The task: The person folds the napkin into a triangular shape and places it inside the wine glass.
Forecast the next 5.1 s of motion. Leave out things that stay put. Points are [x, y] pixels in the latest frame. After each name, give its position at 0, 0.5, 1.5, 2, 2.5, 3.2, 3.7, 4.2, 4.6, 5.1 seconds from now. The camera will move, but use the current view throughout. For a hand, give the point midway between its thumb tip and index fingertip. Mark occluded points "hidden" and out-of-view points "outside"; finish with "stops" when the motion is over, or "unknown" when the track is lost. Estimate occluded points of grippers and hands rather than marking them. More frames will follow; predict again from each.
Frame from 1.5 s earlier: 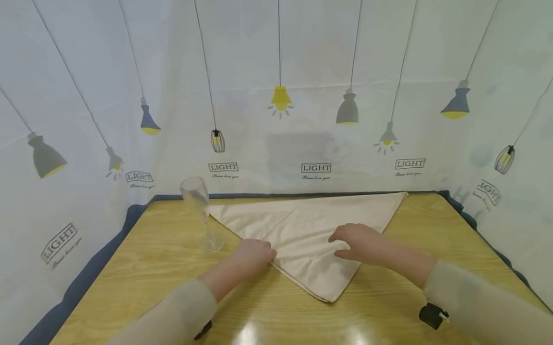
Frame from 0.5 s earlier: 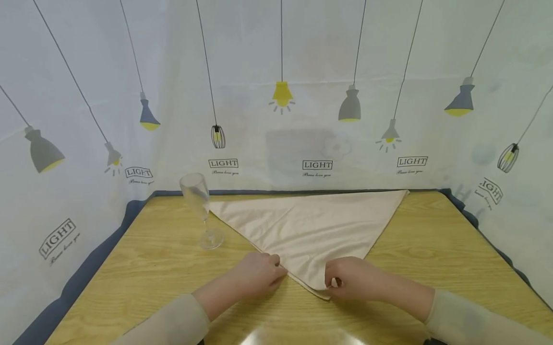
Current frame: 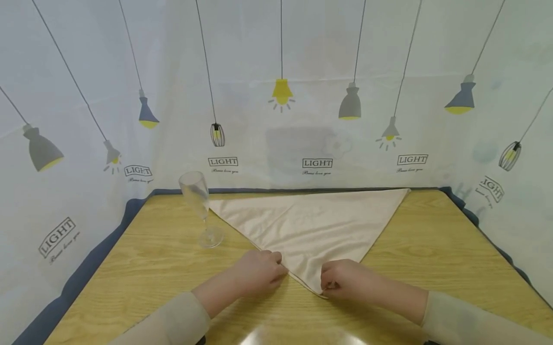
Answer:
left hand: [281, 271] [303, 281] [311, 282] [306, 278] [314, 275] [317, 271] [316, 267] [316, 274] [316, 286] [316, 292]
right hand: [322, 287] [326, 294] [317, 279] [314, 276] [318, 274] [321, 271] [322, 270] [319, 274] [316, 285] [318, 294]

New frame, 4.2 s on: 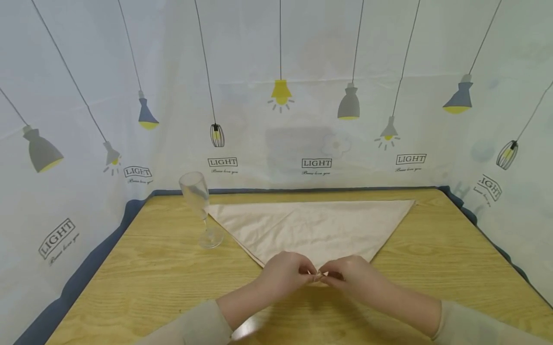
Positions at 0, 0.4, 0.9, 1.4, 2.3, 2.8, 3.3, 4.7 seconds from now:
left hand: [316, 273] [316, 285] [316, 291] [312, 289] [303, 296] [304, 289] [304, 281] [302, 287]
right hand: [319, 273] [317, 284] [318, 293] [320, 293] [329, 293] [329, 286] [328, 282] [328, 287]

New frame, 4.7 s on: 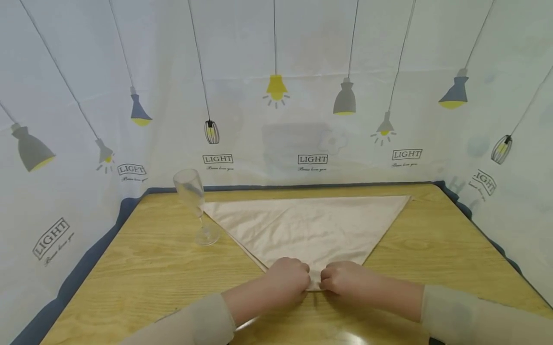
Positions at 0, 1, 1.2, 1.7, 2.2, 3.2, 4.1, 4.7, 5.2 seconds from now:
left hand: [299, 283] [302, 271] [300, 268] [294, 269] [290, 277] [294, 268] [288, 264] [283, 267] [284, 260]
right hand: [324, 284] [323, 270] [323, 268] [326, 270] [333, 277] [328, 269] [330, 263] [334, 263] [331, 256]

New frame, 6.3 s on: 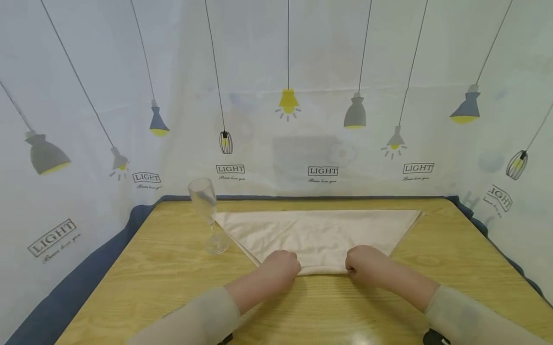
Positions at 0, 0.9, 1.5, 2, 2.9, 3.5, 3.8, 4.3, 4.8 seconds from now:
left hand: [289, 270] [289, 259] [284, 259] [283, 261] [283, 253] [278, 258] [279, 257] [280, 258] [286, 252]
right hand: [350, 264] [345, 258] [351, 257] [351, 256] [345, 253] [351, 259] [351, 259] [351, 259] [349, 251]

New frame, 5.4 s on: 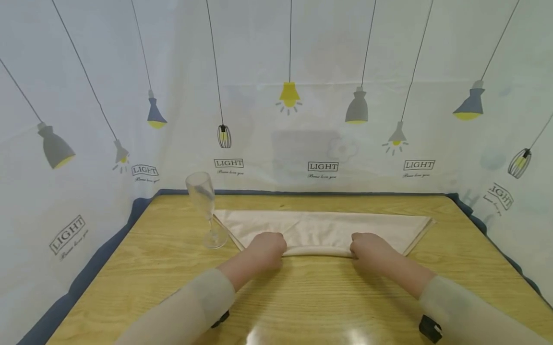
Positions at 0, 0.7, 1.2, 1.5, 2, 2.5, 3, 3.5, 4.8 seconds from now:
left hand: [277, 252] [279, 243] [282, 237] [280, 238] [276, 242] [276, 239] [275, 233] stops
right hand: [352, 254] [350, 247] [349, 239] [348, 237] [353, 240] [353, 243] [352, 235] [351, 232] [357, 232]

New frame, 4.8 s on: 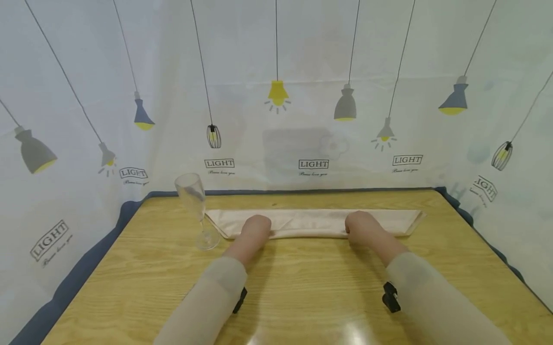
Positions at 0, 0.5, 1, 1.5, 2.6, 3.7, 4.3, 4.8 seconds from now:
left hand: [270, 230] [266, 234] [263, 230] [266, 227] [267, 224] [257, 229] [259, 221] [259, 219]

